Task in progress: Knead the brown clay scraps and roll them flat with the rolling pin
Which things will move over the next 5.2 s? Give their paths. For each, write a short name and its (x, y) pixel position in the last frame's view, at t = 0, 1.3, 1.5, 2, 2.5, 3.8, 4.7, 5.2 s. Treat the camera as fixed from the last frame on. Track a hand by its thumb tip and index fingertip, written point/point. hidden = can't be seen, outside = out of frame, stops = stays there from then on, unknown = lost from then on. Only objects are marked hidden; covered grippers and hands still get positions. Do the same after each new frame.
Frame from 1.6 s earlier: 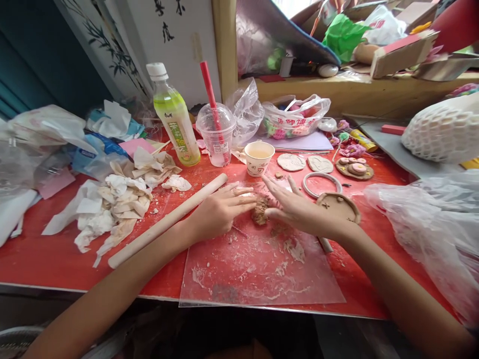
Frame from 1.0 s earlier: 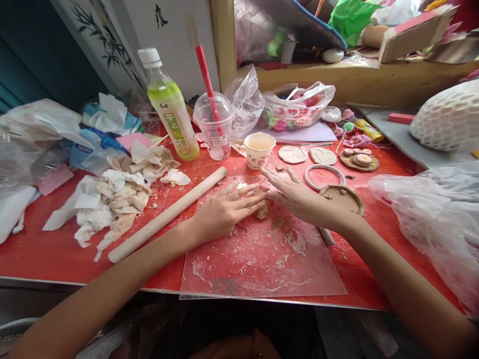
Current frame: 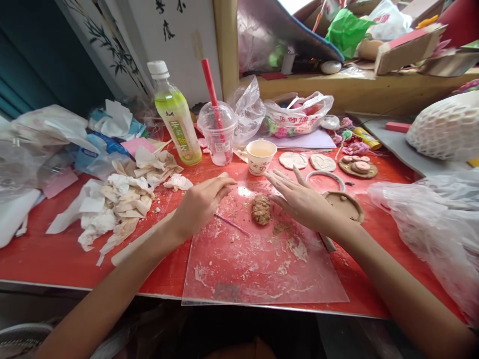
wooden rolling pin: (166, 221) (166, 221) (171, 212) (95, 144) (311, 36) (339, 93) (351, 97) (333, 99)
lump of brown clay scraps: (260, 210) (260, 210) (260, 210) (260, 210) (260, 210) (260, 210) (245, 233) (241, 207)
right hand: (271, 198)/(264, 176) (275, 191)/(266, 175) (274, 192)/(265, 176) (265, 185)/(259, 164) (269, 120)/(270, 140) (278, 157)/(297, 176) (295, 141)/(305, 164) (274, 154)/(288, 177)

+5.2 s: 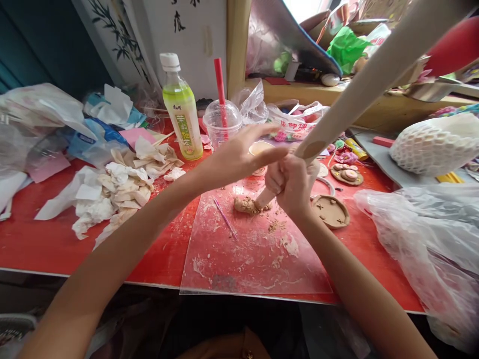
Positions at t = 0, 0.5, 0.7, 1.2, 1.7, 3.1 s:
wooden rolling pin: (341, 115) (289, 113) (261, 104) (329, 106) (340, 148) (319, 131)
left hand: (287, 152)/(287, 136) (309, 130)/(329, 121) (282, 112)/(293, 118) (338, 135)/(329, 143) (350, 162)/(353, 156) (338, 146)/(330, 157)
right hand: (279, 156)/(290, 178) (249, 161)/(265, 173) (242, 155)/(257, 166) (265, 166)/(281, 174) (276, 174)/(283, 188) (269, 171)/(288, 182)

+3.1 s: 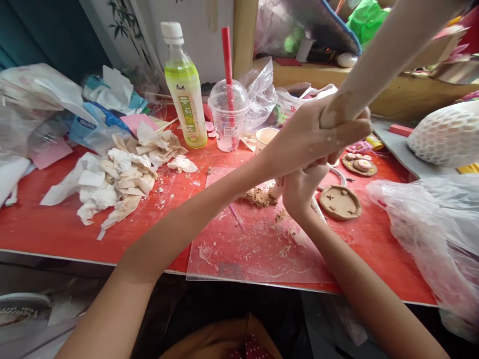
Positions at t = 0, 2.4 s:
wooden rolling pin: (346, 105) (354, 75)
left hand: (367, 123)/(356, 136) (396, 87)/(386, 79)
right hand: (280, 156)/(302, 169) (276, 132)/(288, 162)

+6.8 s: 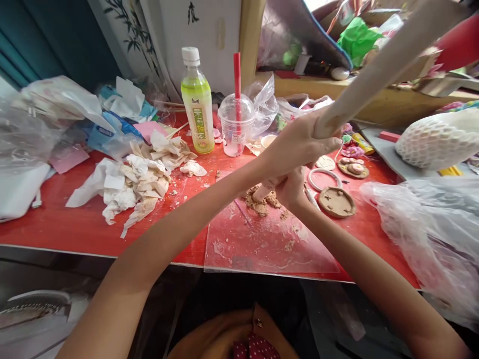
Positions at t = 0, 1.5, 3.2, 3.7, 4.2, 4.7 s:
wooden rolling pin: (337, 115) (257, 93) (242, 109) (255, 92) (180, 123) (300, 118)
left hand: (339, 141)/(340, 137) (282, 99)/(282, 101) unknown

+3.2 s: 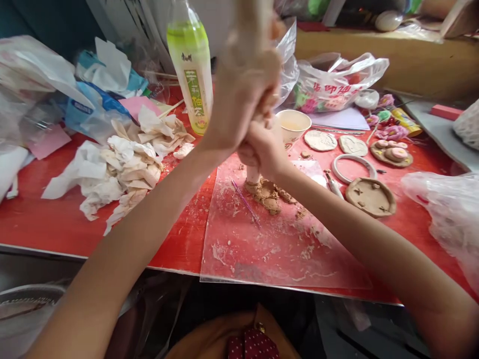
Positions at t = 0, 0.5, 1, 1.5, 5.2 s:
wooden rolling pin: (251, 50) outside (143, 68) (362, 50) outside
right hand: (236, 128)/(255, 141) (237, 118)/(262, 135) (209, 162)/(229, 158) unknown

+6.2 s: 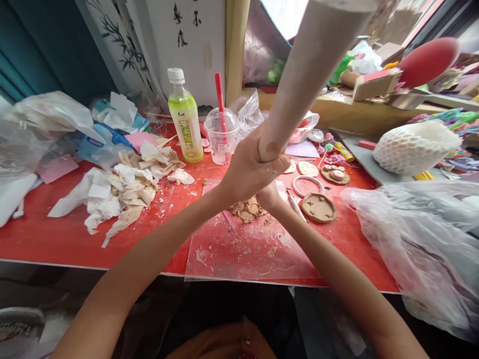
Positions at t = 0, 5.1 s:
wooden rolling pin: (278, 132) (345, 155)
left hand: (281, 163)/(271, 160) (341, 180)/(328, 175)

